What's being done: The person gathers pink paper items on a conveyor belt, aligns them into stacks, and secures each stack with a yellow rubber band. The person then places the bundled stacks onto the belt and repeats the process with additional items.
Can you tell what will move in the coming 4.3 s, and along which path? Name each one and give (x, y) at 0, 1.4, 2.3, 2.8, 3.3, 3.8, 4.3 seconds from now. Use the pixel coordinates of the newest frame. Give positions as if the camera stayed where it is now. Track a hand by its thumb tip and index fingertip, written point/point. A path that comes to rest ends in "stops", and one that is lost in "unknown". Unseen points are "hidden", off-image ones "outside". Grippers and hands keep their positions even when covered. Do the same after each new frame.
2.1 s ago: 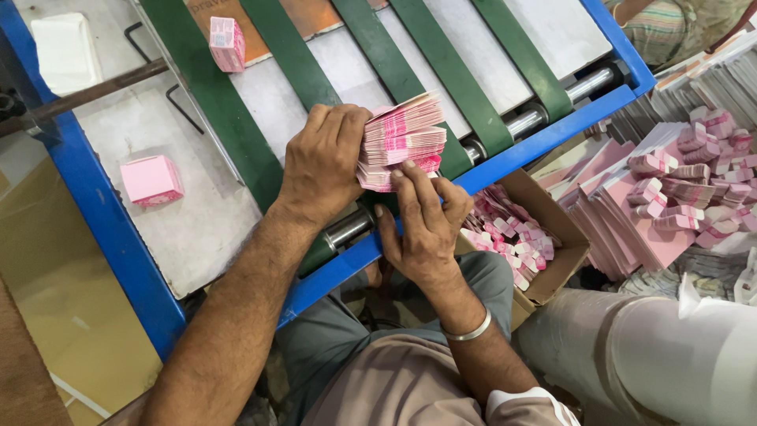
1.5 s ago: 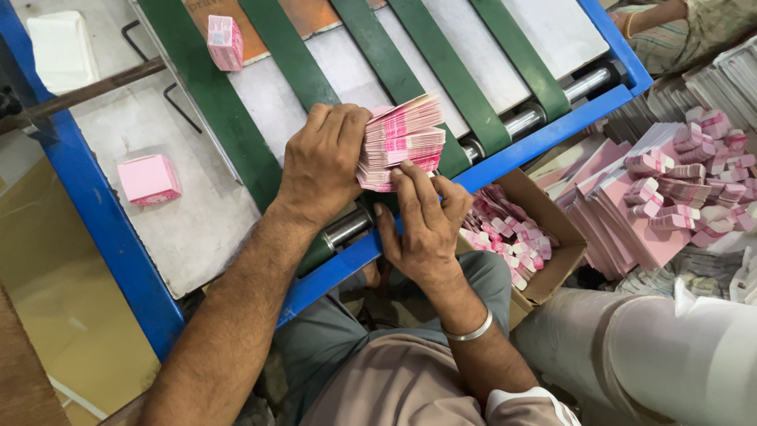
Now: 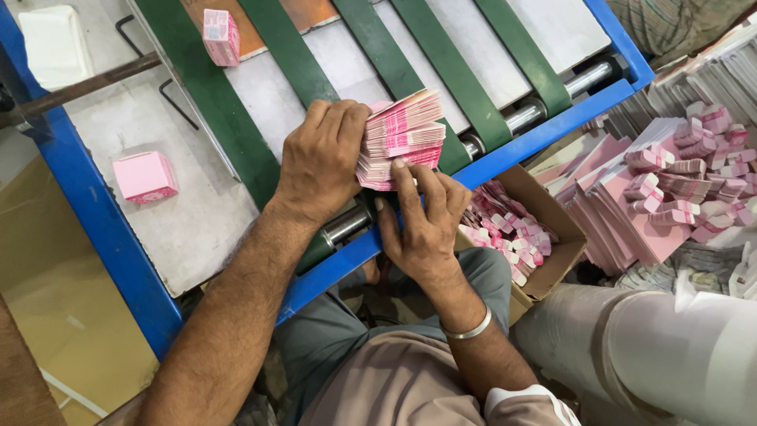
right hand: (383, 198)/(397, 161) (380, 197)/(399, 160) (380, 196)/(398, 151) (383, 194)/(397, 158) (382, 193)/(396, 156) (382, 195)/(398, 155) (381, 193)/(402, 144)

